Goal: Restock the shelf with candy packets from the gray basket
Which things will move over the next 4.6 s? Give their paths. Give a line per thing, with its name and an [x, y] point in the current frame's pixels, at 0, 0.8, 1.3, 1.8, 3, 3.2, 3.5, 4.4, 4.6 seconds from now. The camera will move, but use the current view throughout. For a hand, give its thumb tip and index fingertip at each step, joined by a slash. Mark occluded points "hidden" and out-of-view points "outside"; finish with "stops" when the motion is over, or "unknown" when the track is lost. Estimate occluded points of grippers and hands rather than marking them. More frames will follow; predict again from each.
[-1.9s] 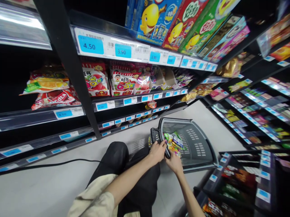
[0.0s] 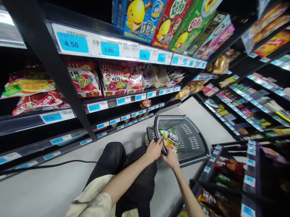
gray shopping basket: [180, 140] [177, 136] [173, 139] [162, 143] [164, 149] stops
blue and white candy packet: hidden [181, 142] [181, 142] [181, 142] [181, 142] [181, 142] [181, 142] [183, 145] [194, 150]
left hand: [160, 149]/[162, 142] [156, 152]/[163, 143] [150, 152]/[157, 144] [133, 150]/[139, 144] unknown
right hand: [162, 152]/[164, 147] [159, 153]/[162, 147] [153, 157]/[157, 150] [137, 173]/[138, 153] [138, 170]/[137, 162] [135, 169]/[134, 161] [138, 163]/[133, 161] [135, 173]/[136, 158] [149, 169]/[152, 166]

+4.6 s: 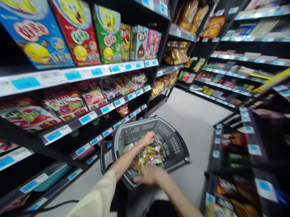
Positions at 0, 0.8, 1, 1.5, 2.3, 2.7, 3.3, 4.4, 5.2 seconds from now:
blue and white candy packet: [155, 143] [138, 144] [137, 141] [139, 136] [136, 138] [135, 136] [135, 139] hidden [111, 88]
left hand: [152, 140]/[155, 141] [142, 133]/[141, 129] [141, 130]/[142, 128] [150, 142]/[151, 139] [152, 149]/[153, 140] [151, 140]/[152, 137] [147, 132]/[146, 132] unknown
right hand: [135, 182]/[140, 177] [144, 139]/[146, 135] [149, 135]/[149, 134] [155, 131]/[157, 131] [153, 132]/[152, 137] [153, 132]/[154, 140] [152, 133]/[152, 137] [145, 140]/[145, 145] [144, 142]/[143, 145]

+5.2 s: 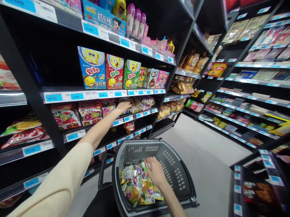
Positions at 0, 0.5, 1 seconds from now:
left hand: [127, 107]/[131, 106] [127, 111]/[128, 109] [125, 113]/[127, 109]

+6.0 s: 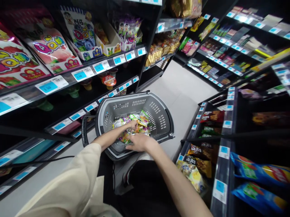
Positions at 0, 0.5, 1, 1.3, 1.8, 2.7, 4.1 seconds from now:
yellow candy packet: [141, 122] [147, 111] [150, 105] [152, 102] [153, 108] [149, 106] [146, 110]
left hand: [140, 127]/[137, 127] [140, 111]/[142, 106] [141, 102]/[137, 104] [142, 102]/[137, 103] [146, 107]/[146, 106] [148, 115]/[148, 108] [145, 102]/[144, 108]
right hand: [128, 147]/[129, 139] [148, 119]/[156, 113] [156, 107]/[161, 104] [161, 104]/[165, 101] [160, 103]/[166, 102] [154, 104]/[153, 104] [149, 107]/[151, 105]

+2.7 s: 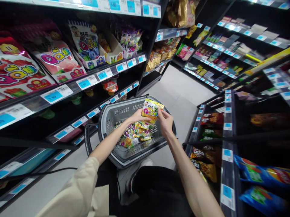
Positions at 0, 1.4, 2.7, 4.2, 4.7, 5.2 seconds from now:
yellow candy packet: [152, 112] [149, 115] [126, 83] hidden [107, 45] [105, 47]
left hand: [151, 120]/[151, 113] [148, 108]/[147, 113] [126, 73]/[126, 70] unknown
right hand: [158, 110]/[156, 110] [152, 113]/[154, 110] [146, 116]/[144, 113] [150, 120]/[146, 120] [149, 122]/[146, 123] [148, 123]/[146, 124]

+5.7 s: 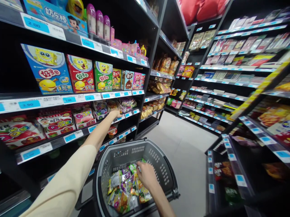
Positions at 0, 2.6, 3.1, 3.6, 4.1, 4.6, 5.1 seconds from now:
yellow candy packet: hidden hidden hidden [122, 195] [131, 189] [136, 167] [140, 161]
left hand: [123, 117]/[119, 111] [125, 202]/[123, 199] unknown
right hand: [138, 167]/[137, 169] outside/[132, 204] outside/[133, 201] [135, 212]/[136, 197] [136, 197]/[138, 170] [139, 171]/[144, 176] [142, 158]/[142, 165]

